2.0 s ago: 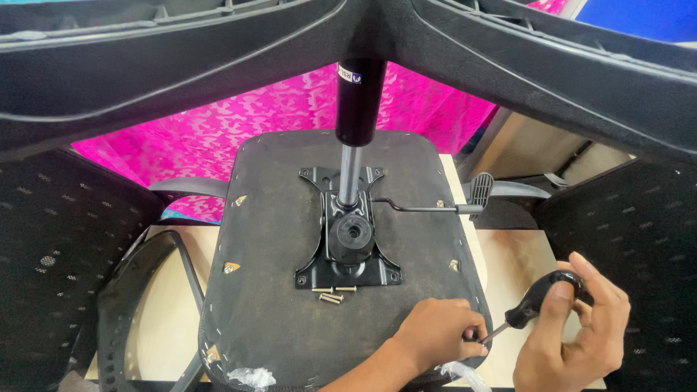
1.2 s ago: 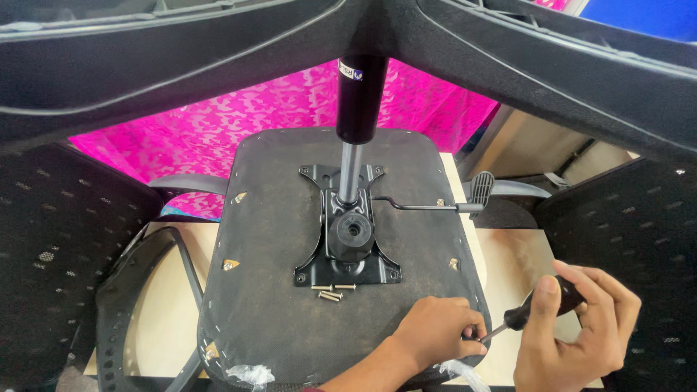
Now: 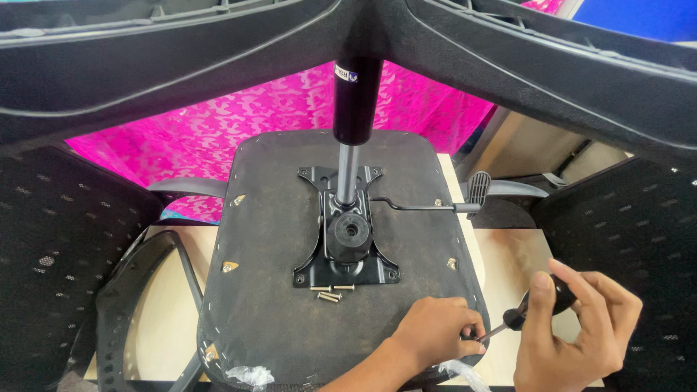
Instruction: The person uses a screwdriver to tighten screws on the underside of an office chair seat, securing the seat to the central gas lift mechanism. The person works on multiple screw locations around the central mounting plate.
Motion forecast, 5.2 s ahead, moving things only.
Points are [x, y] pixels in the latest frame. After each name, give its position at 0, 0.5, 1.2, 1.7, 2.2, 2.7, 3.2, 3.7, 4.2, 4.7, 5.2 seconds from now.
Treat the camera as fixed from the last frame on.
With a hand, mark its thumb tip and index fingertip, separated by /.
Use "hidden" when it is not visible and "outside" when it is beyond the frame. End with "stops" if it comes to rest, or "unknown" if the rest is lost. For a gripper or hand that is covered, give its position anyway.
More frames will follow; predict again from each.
right hand: [544, 279]/[560, 270] [543, 276]/[557, 270] [553, 277]/[569, 262] [542, 273]/[558, 264] [539, 273]/[553, 266] [560, 284]/[558, 268] [571, 285]/[568, 265] [562, 284]/[560, 269] [560, 282]/[560, 268] [563, 291]/[577, 271] [576, 290]/[572, 267]

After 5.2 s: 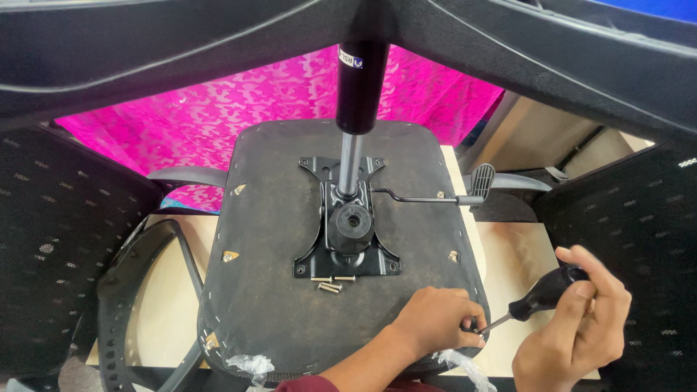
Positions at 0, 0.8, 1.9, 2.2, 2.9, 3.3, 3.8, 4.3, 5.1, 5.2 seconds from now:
right hand: [582, 281]/[578, 258] [569, 272]/[582, 250] [556, 264]/[569, 257] [578, 281]/[586, 258] [552, 265]/[571, 250] [550, 266]/[568, 258] [566, 269]/[584, 252] [576, 282]/[586, 257] [564, 273]/[584, 250] [574, 277]/[572, 249]

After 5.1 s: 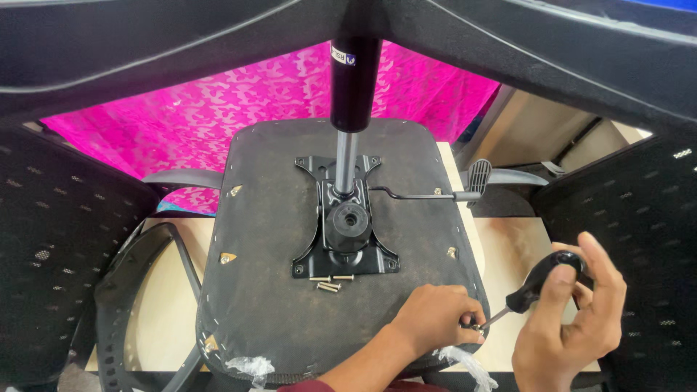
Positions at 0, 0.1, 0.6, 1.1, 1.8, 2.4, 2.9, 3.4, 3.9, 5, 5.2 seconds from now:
right hand: [561, 266]/[580, 243] [570, 269]/[568, 241] [559, 262]/[561, 248] [541, 263]/[563, 252] [565, 265]/[567, 244] [546, 253]/[567, 240] [558, 261]/[573, 246] [573, 272]/[590, 247] [572, 269]/[576, 248] [567, 265]/[569, 253] [573, 264]/[588, 240]

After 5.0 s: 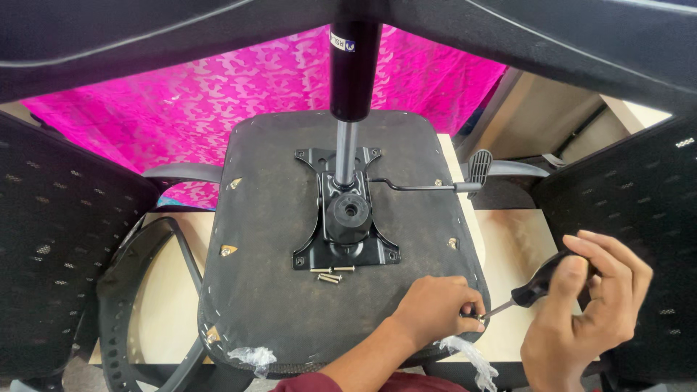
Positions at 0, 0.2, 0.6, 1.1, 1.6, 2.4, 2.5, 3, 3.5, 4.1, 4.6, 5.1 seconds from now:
right hand: [568, 250]/[570, 239] [574, 249]/[589, 225] [563, 244]/[575, 233] [577, 255]/[593, 233] [588, 266]/[583, 243] [576, 260]/[585, 238] [584, 266]/[575, 242] [581, 266]/[579, 246] [574, 259]/[578, 245] [563, 254]/[582, 244] [567, 251]/[579, 235] [583, 260]/[596, 238]

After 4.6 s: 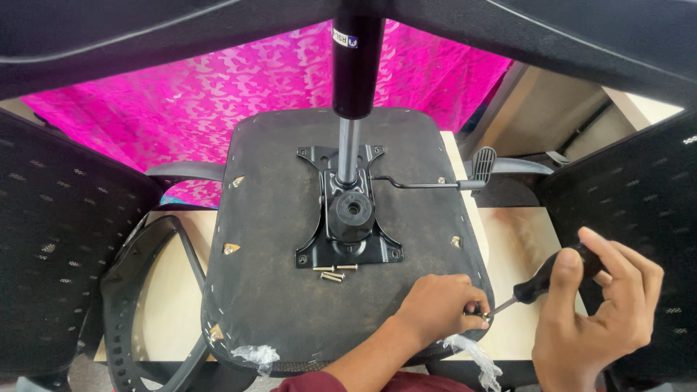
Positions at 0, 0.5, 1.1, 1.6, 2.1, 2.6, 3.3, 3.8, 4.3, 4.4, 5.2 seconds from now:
black-handled screwdriver: [540, 281] [549, 282] [550, 275] [548, 278] [547, 282] [544, 285] [546, 279] [547, 279] [548, 280] [549, 283] [558, 277]
right hand: [574, 249]/[587, 233] [591, 258]/[605, 236] [592, 254]/[593, 234] [589, 253]/[584, 235] [584, 257]/[586, 238] [565, 251]/[584, 239] [598, 254]/[586, 237] [596, 254]/[577, 239] [575, 251]/[579, 234] [583, 252]/[580, 232] [611, 248]/[592, 233]

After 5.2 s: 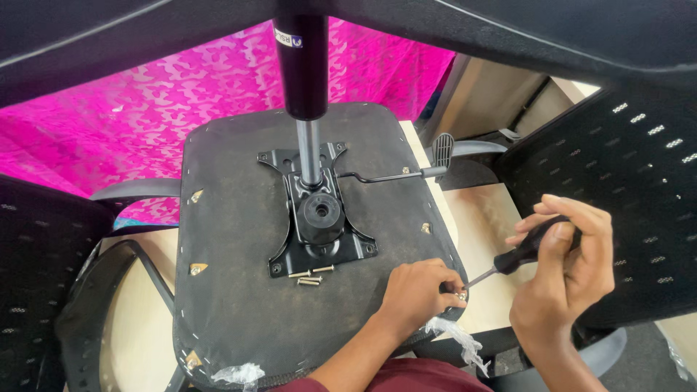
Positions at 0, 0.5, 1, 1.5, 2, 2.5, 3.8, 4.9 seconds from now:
black-handled screwdriver: [522, 253] [526, 250] [526, 244] [523, 241] [519, 239] [508, 230] [478, 214] [478, 213]
right hand: [565, 219]/[547, 207] [576, 211]/[558, 200] [575, 206]/[557, 195] [569, 205]/[552, 192] [566, 203]/[549, 189] [548, 191]/[537, 181] [484, 186]/[488, 170] [488, 184]/[489, 170]

